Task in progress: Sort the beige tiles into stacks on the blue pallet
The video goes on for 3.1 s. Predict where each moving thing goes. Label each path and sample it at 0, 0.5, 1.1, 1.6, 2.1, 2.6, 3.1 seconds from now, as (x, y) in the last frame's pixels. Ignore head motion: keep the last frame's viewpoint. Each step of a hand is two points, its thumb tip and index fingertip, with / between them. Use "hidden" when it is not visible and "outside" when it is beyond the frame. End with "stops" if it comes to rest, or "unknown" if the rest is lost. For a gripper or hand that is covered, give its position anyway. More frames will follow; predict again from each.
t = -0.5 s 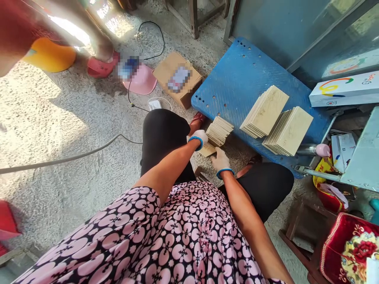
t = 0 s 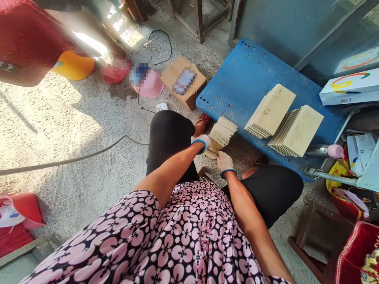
beige tile: (213, 151) (230, 153) (243, 149) (242, 88) (237, 95) (238, 103) (239, 104)
right hand: (217, 157)/(215, 156) (246, 153)/(242, 152) (280, 133)/(274, 138) (289, 94)/(287, 100) (296, 85)/(292, 95) (296, 89)/(294, 96) (294, 89)/(293, 96)

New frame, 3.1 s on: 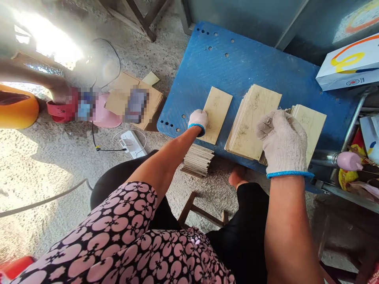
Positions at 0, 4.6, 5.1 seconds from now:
right hand: (277, 108)/(277, 118) (233, 111)/(232, 116) (272, 104)/(264, 114)

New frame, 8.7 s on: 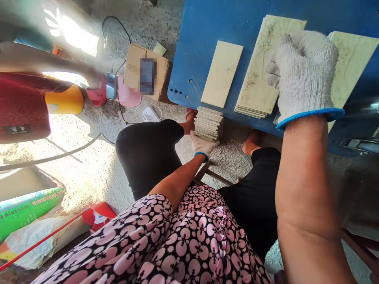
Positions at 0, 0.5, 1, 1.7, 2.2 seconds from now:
beige tile: (205, 138) (195, 125) (177, 101) (221, 60) hidden

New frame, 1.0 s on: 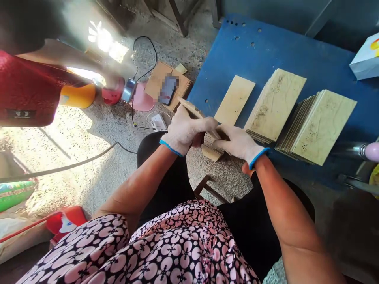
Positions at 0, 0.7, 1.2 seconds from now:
beige tile: (201, 119) (241, 94) hidden
right hand: (214, 142)/(213, 137) (247, 92)/(247, 102) (280, 82)/(276, 91)

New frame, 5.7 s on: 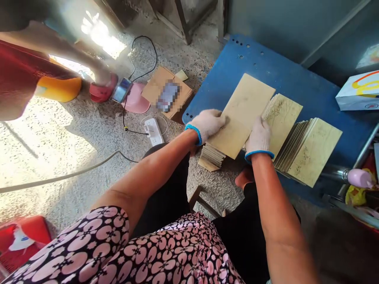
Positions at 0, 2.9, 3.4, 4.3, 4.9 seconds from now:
left hand: (228, 118)/(223, 122) (231, 92)/(242, 87) (232, 90)/(242, 86) (231, 96)/(242, 91) (225, 97)/(236, 87)

